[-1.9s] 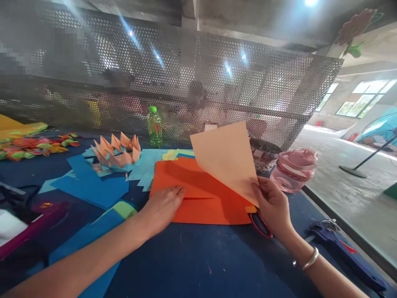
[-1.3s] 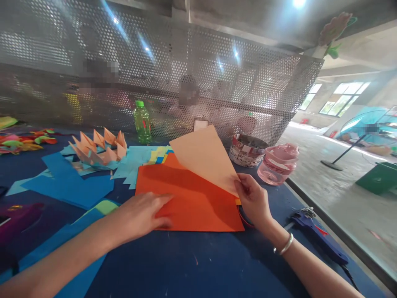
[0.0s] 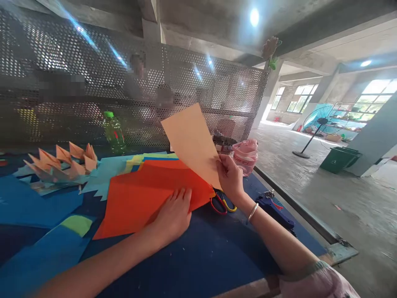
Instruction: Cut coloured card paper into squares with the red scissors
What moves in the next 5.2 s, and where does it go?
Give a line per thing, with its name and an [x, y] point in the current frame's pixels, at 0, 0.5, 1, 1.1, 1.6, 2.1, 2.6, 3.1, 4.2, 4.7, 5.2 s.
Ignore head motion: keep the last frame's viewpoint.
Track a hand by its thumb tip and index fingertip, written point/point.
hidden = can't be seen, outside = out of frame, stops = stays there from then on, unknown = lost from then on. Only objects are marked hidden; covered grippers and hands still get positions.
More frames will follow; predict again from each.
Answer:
peach card sheet: [192, 142] [168, 173] [200, 169] stops
orange card sheet: [156, 194] [136, 226] [125, 121] [127, 117] [162, 183] [158, 187] [160, 184] [162, 184] [154, 187] [151, 185] [151, 181]
orange card sheet: [146, 218] [142, 261] [124, 180] [127, 166] [177, 212] [172, 220] [166, 219] [166, 219] [155, 223] [151, 220] [145, 217]
scissors with red and yellow handles: [220, 201] [220, 201] [220, 201] [220, 201] [215, 197] [214, 195] stops
left hand: [187, 210]/[188, 191] [88, 266]/[142, 215] [72, 107]/[85, 74] [76, 83]/[87, 60] [160, 212]/[178, 201] [165, 214]/[169, 193] [128, 215]/[135, 191] [128, 208]/[137, 191] [118, 209]/[133, 212] [121, 201]/[128, 201] [120, 193]/[131, 186]
right hand: [219, 162]/[215, 159] [178, 189]/[173, 184] [190, 202]/[181, 197] [193, 202]/[186, 196] [216, 193]/[216, 200] [201, 198]/[196, 192] [183, 203]/[183, 191] [184, 203]/[184, 192] [183, 203]/[173, 203] [188, 199]/[183, 185] [171, 209]/[173, 193]

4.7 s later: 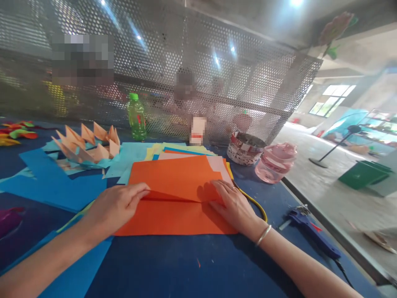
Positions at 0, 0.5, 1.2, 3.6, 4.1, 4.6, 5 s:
orange card sheet: [175, 179] [177, 176] [192, 154] hidden hidden [184, 198] [184, 198]
orange card sheet: [174, 217] [170, 214] [166, 198] hidden hidden [131, 236] [131, 236]
scissors with red and yellow handles: [249, 201] [249, 201] [249, 201] [248, 202] [255, 187] [216, 196] [215, 209]
left hand: [145, 193]/[150, 192] [147, 185]/[158, 179] [193, 218]/[200, 198] unknown
right hand: [213, 200]/[208, 184] [197, 210]/[199, 191] [208, 189]/[211, 197] [255, 211]/[248, 201] [251, 188]/[249, 176] [222, 204]/[210, 191] [221, 214]/[211, 205]

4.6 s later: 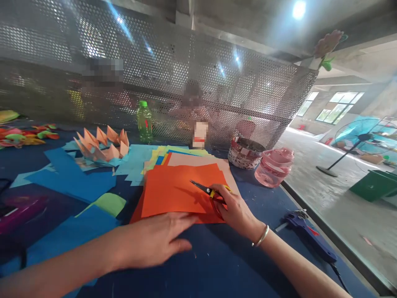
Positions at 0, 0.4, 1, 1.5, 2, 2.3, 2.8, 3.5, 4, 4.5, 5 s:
scissors with red and yellow handles: [213, 194] [212, 205] [213, 205] [217, 202] [216, 200] [215, 201] [215, 201] [213, 203] [207, 207] [204, 203] [205, 202]
small blue card square: [93, 225] [93, 225] [96, 241] [131, 220] [161, 212] stops
left hand: [190, 244]/[205, 219] [164, 274]/[180, 245] [82, 246]/[99, 230] [146, 198]/[152, 206] [170, 200]/[177, 197] [169, 203]/[176, 197] [167, 203]/[173, 196] [166, 201]/[174, 193] [163, 207]/[174, 218] [156, 206]/[176, 217] [157, 205]/[175, 217]
right hand: [220, 203]/[208, 189] [218, 212]/[209, 202] [221, 211]/[210, 203] [219, 208]/[212, 200] [220, 206]/[213, 198] [217, 206]/[211, 198] [216, 206]/[211, 199] [220, 209]/[208, 200] [218, 212]/[197, 201] [211, 206]/[192, 198] [211, 206]/[194, 198]

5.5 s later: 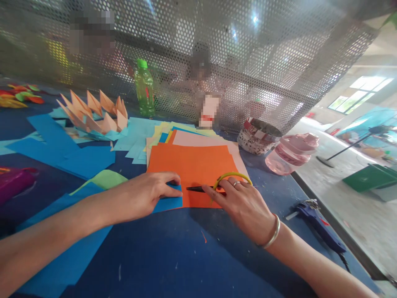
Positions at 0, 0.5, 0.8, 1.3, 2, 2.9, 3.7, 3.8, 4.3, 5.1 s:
scissors with red and yellow handles: [216, 190] [219, 195] [222, 201] [232, 199] [260, 185] stops
small blue card square: [166, 197] [166, 197] [167, 197] [167, 197] [165, 198] [165, 198] [160, 203] [160, 203] [152, 219] [106, 206]
left hand: [161, 188]/[182, 199] [160, 189]/[182, 200] [161, 188]/[182, 201] [164, 189]/[183, 201] [165, 190]/[183, 198] [162, 190]/[183, 194] [178, 191]/[178, 194] [176, 189]/[178, 193] [168, 194]/[173, 195] [149, 155]/[152, 152]
right hand: [220, 194]/[204, 184] [221, 201]/[207, 190] [221, 208]/[210, 197] [246, 209]/[221, 192] [231, 190]/[225, 178] [202, 204]/[200, 191] [198, 206]/[196, 192] stops

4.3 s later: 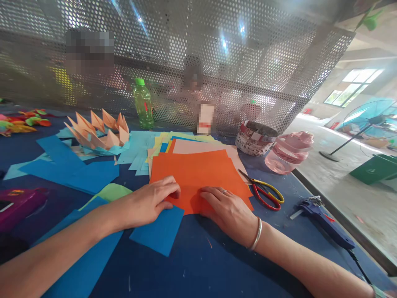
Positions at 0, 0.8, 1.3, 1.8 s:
orange card sheet: [192, 182] [192, 182] [192, 183] [192, 191]
small blue card square: [158, 228] [114, 219] stops
left hand: [172, 202]/[177, 203] [151, 166]/[154, 163] [164, 167]/[162, 156] [158, 156]/[162, 156]
right hand: [201, 211]/[199, 198] [202, 212]/[199, 199] [201, 212]/[199, 200] [195, 226]/[199, 204]

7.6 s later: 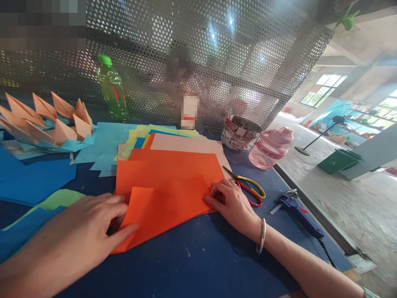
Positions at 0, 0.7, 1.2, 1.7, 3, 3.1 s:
orange card sheet: [169, 207] [168, 193] [165, 190] [163, 208] [162, 205] [162, 205]
left hand: [136, 218]/[123, 229] [135, 187]/[119, 160] [131, 175]/[122, 160] [134, 184]/[122, 166] [156, 252]/[181, 226] [157, 252]/[181, 226]

